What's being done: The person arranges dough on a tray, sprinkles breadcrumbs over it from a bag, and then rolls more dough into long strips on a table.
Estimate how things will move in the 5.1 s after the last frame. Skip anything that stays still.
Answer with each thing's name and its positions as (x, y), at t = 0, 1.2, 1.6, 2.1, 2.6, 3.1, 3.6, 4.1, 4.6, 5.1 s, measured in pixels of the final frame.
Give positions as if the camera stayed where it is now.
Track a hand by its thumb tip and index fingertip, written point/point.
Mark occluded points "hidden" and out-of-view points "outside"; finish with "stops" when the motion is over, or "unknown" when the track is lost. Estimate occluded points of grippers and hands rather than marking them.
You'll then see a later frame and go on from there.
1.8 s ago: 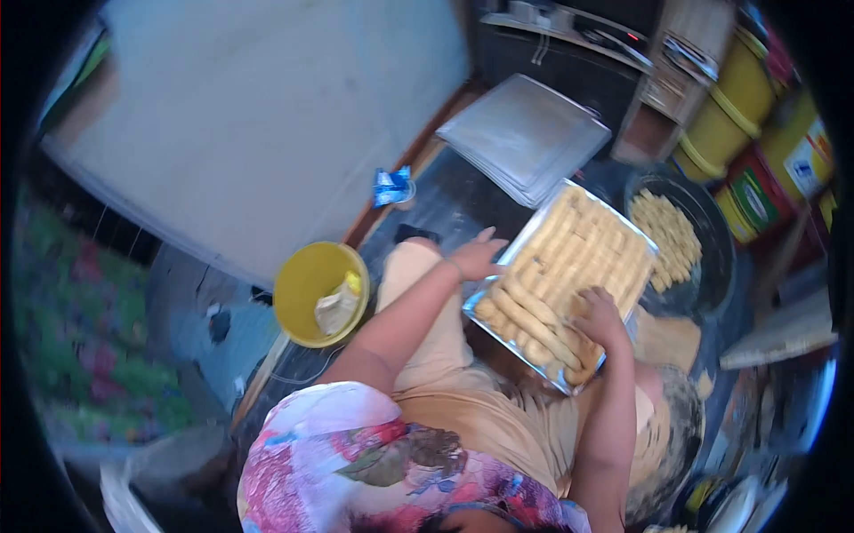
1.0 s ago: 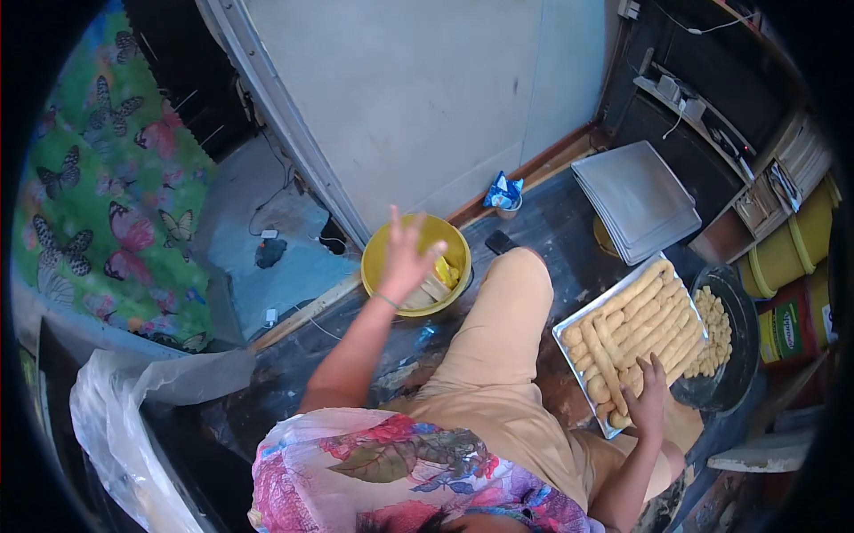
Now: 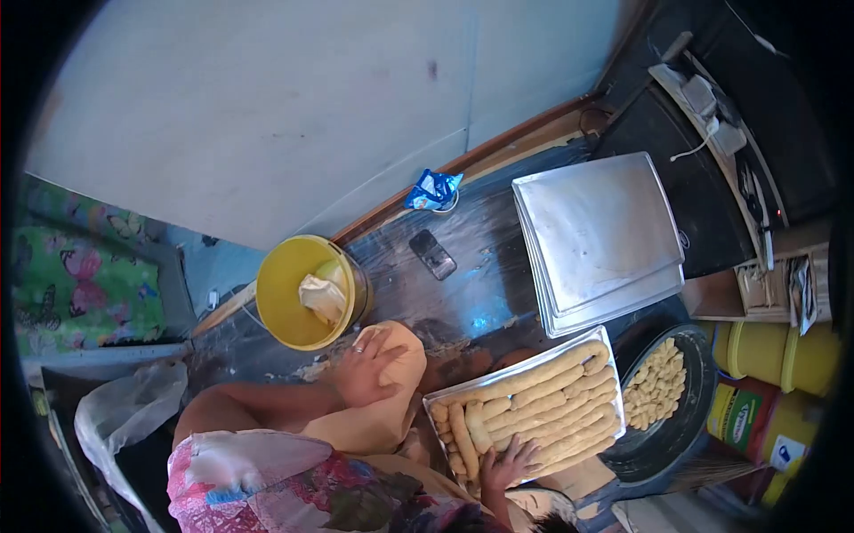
right hand: (491, 448)/(519, 435) (484, 401)/(493, 390) (395, 326)/(409, 320) (347, 238)/(360, 237) unknown

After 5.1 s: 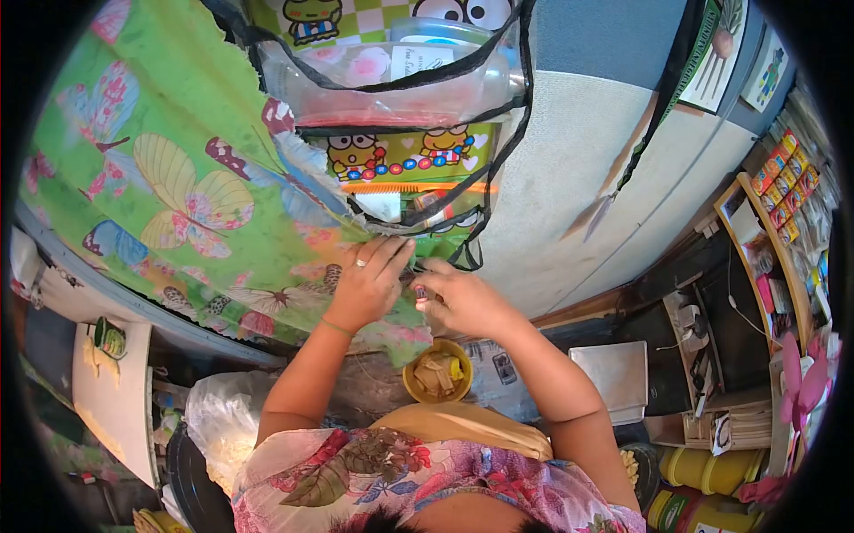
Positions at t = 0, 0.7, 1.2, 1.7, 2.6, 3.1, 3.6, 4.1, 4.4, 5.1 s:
green butterfly-print curtain: (194, 193) (194, 187) (148, 190) (159, 193) (212, 187) (215, 186) (214, 197) (407, 336) stops
pink clothespin: (422, 290) (429, 313) (426, 309) (420, 309) (425, 316) (420, 298) (410, 306) hidden hidden hidden
left hand: (396, 273)/(411, 242) (422, 295)/(437, 285) (327, 244)/(254, 232) (349, 299)/(344, 294) (409, 292)/(425, 268) (395, 301)/(424, 266) (400, 302)/(413, 267) (464, 419)/(471, 393) (457, 442)/(448, 431) (480, 456)/(472, 450)
right hand: (420, 305)/(420, 288) (431, 328)/(431, 308) (427, 323)/(423, 303) (422, 323)/(421, 305) (427, 331)/(424, 309) (421, 308)/(417, 291) (457, 330)/(451, 299) (519, 489)/(524, 479) (499, 530)/(497, 531) outside

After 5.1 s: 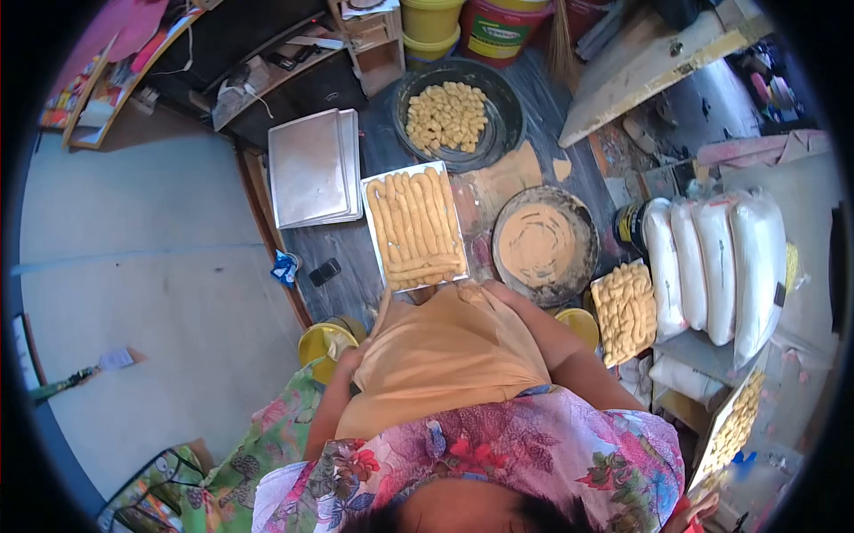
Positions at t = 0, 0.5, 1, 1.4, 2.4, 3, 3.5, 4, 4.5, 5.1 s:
left hand: (367, 345)/(367, 349) (372, 317)/(388, 316) (448, 354)/(451, 358) (472, 355)/(471, 352) (450, 314)/(448, 316) (450, 389)/(458, 382) (458, 419)/(457, 424) (460, 417)/(457, 421) (449, 417)/(452, 426) (380, 293)/(372, 281)
right hand: (475, 288)/(473, 292) (429, 323)/(423, 324) (430, 334)/(429, 331) (484, 307)/(483, 301) (468, 245)/(466, 238) (465, 262)/(463, 246) stops

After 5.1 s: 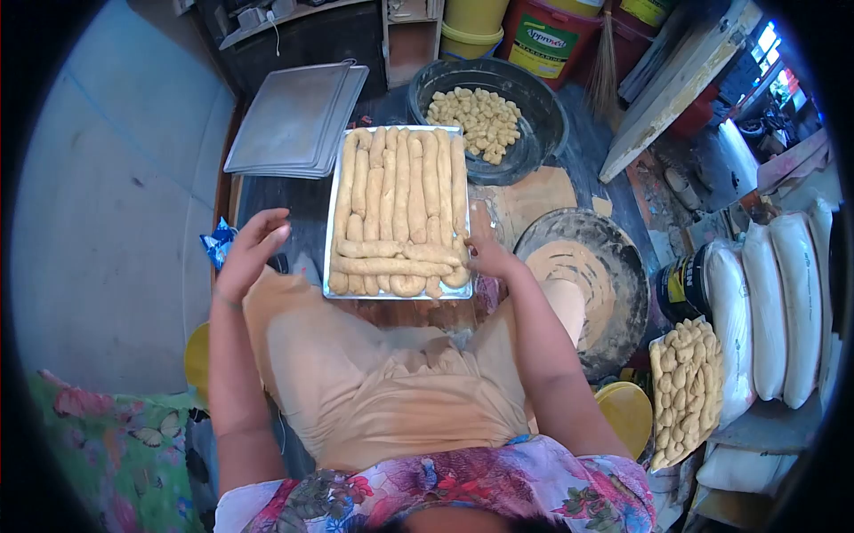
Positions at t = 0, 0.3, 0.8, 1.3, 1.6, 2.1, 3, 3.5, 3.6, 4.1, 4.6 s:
left hand: (286, 231)/(286, 212) (349, 236)/(342, 212) (375, 249)/(370, 229) (370, 249)/(365, 230) (372, 249)/(366, 228) (371, 248)/(366, 228) (409, 271)/(403, 236) (239, 282)/(217, 271) (254, 338)/(237, 335) (270, 340)/(274, 337) (286, 361)/(279, 352)
right hand: (467, 265)/(466, 243) (461, 243)/(465, 220) (428, 265)/(429, 235) (434, 271)/(428, 242) unknown

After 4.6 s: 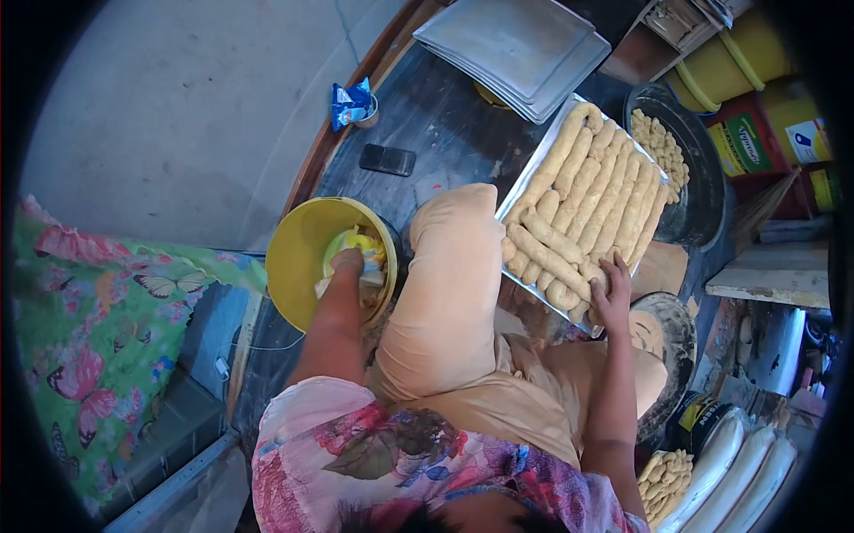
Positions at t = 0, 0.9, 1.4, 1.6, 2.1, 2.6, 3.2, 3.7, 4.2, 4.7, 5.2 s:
yellow bag of bread crumbs: (367, 253) (376, 252) (374, 258) (370, 263) (318, 259) (404, 167) (749, 220) (730, 223) (708, 223) (651, 233) (658, 195)
left hand: (356, 265)/(351, 250) (366, 247)/(362, 230) (362, 247)/(365, 239) (357, 252)/(358, 245) (299, 264)/(288, 263) (338, 144)/(306, 163) (778, 174)/(767, 176) (742, 188)/(739, 177) (745, 183)/(723, 114) (620, 241)/(629, 210) (646, 255)/(660, 208)
right hand: (596, 282)/(605, 262) (472, 264)/(472, 220) (408, 270)/(406, 239) (406, 267)/(405, 238) (411, 276)/(408, 247) (488, 278)/(497, 192) (727, 282)/(709, 217) (732, 268)/(704, 207) (726, 271)/(696, 215) (683, 254)/(669, 210) (646, 213)/(630, 199)

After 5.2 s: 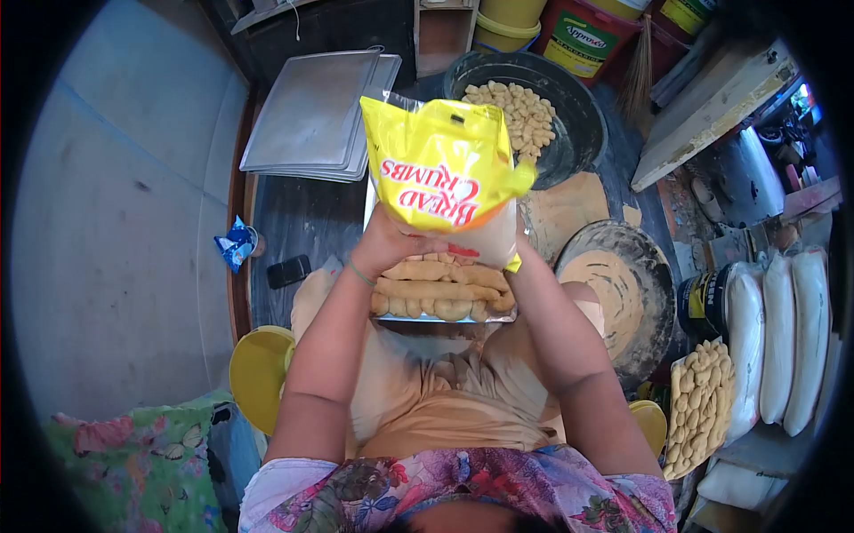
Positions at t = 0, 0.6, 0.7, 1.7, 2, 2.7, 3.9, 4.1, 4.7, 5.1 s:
yellow bag of bread crumbs: (447, 180) (470, 197) (474, 202) (468, 192) (478, 198) (474, 195) (462, 157) (486, 118) (503, 55) (480, 49)
left hand: (446, 250)/(438, 198) (454, 238)/(429, 211) (455, 244)/(434, 220) (444, 236)/(421, 210) (442, 243)/(423, 213) (459, 239)/(434, 195) (466, 195)/(436, 157) (496, 151)/(469, 117) (513, 63)/(499, 52) (471, 60)/(476, 56)
right hand: (459, 199)/(443, 195) (515, 180)/(517, 178) (515, 187)/(519, 185) (529, 183)/(515, 175) (538, 174)/(513, 157) (525, 159)/(516, 165) (546, 152)/(526, 136) (554, 120)/(539, 107) (554, 69)/(541, 62) (541, 55)/(535, 54)

